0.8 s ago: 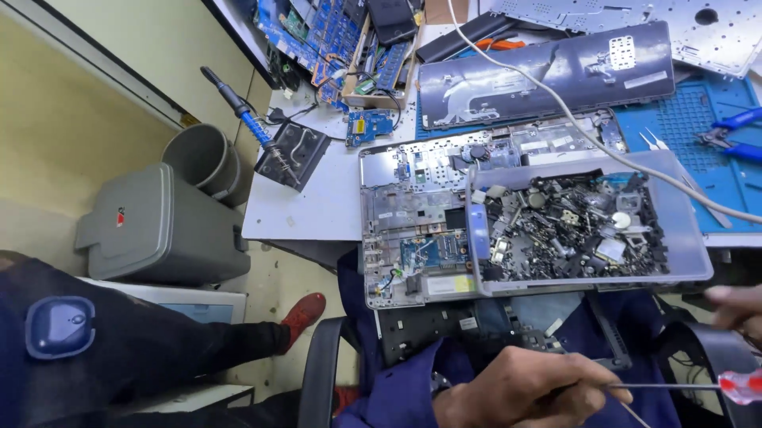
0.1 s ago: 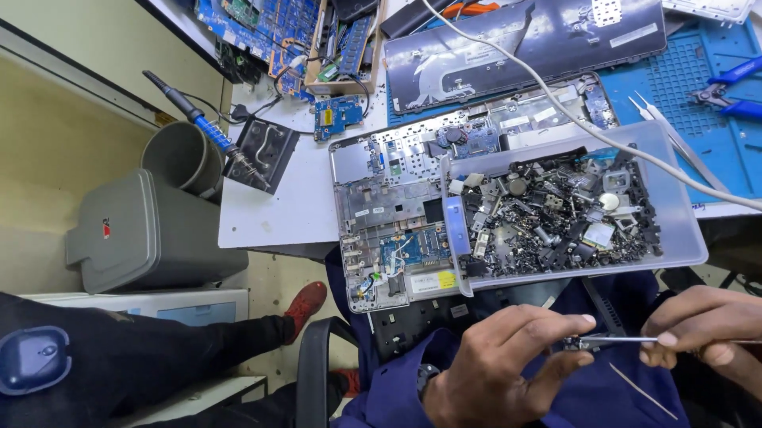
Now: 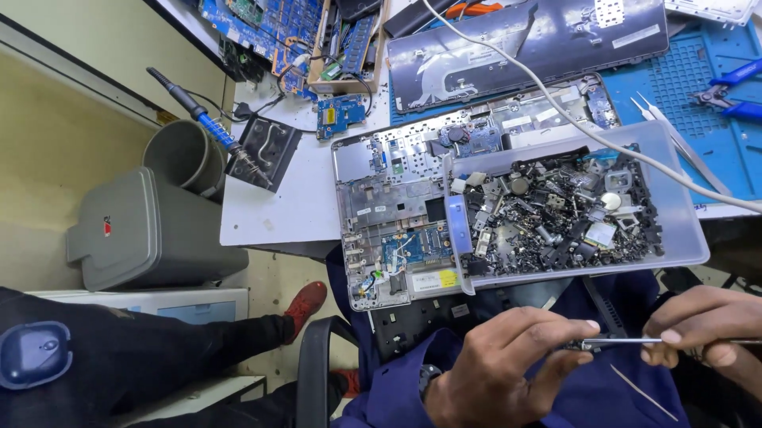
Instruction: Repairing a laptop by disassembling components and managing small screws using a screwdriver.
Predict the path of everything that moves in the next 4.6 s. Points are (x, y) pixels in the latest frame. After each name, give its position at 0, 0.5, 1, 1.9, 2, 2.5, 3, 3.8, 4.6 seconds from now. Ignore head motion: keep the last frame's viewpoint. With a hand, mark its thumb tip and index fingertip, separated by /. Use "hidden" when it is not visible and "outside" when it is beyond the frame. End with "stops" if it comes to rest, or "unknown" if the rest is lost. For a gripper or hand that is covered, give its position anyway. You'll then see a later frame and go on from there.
red-handled screwdriver: (663, 341) (648, 351) (720, 389) (701, 385) (699, 384) (699, 383) (696, 382) (689, 378) (689, 380)
left hand: (590, 354)/(592, 327) (596, 348)/(584, 319) (576, 255)/(579, 218) (526, 218)/(550, 220) (527, 222)/(549, 223) (530, 215)/(547, 216) (526, 217)/(546, 213) (512, 219)/(535, 223) (508, 218)/(525, 221)
right hand: (710, 343)/(657, 331) (702, 363)/(641, 350) (609, 377)/(578, 360) (603, 371)/(573, 354) (602, 369)/(573, 353) (603, 369)/(573, 352) (603, 367)/(573, 350) stops

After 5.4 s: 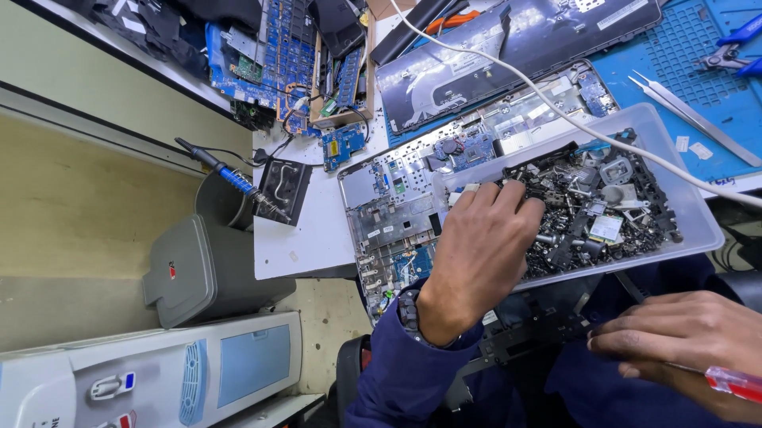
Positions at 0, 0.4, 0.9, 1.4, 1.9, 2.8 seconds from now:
red-handled screwdriver: (719, 378) (719, 379) (726, 375) (650, 346) (640, 342) (713, 312)
tiny screw: hidden hidden hidden (535, 355) (548, 344) (544, 330)
left hand: (505, 223)/(522, 225) (509, 219)/(521, 225) (527, 229)/(527, 227) (522, 345)/(532, 348) (531, 339)/(535, 337) (532, 330)/(534, 324)
right hand: (619, 368)/(588, 346) (619, 368)/(588, 346) (622, 366)/(592, 347) (647, 368)/(607, 343) (660, 365)/(610, 341) (757, 301)/(710, 297)

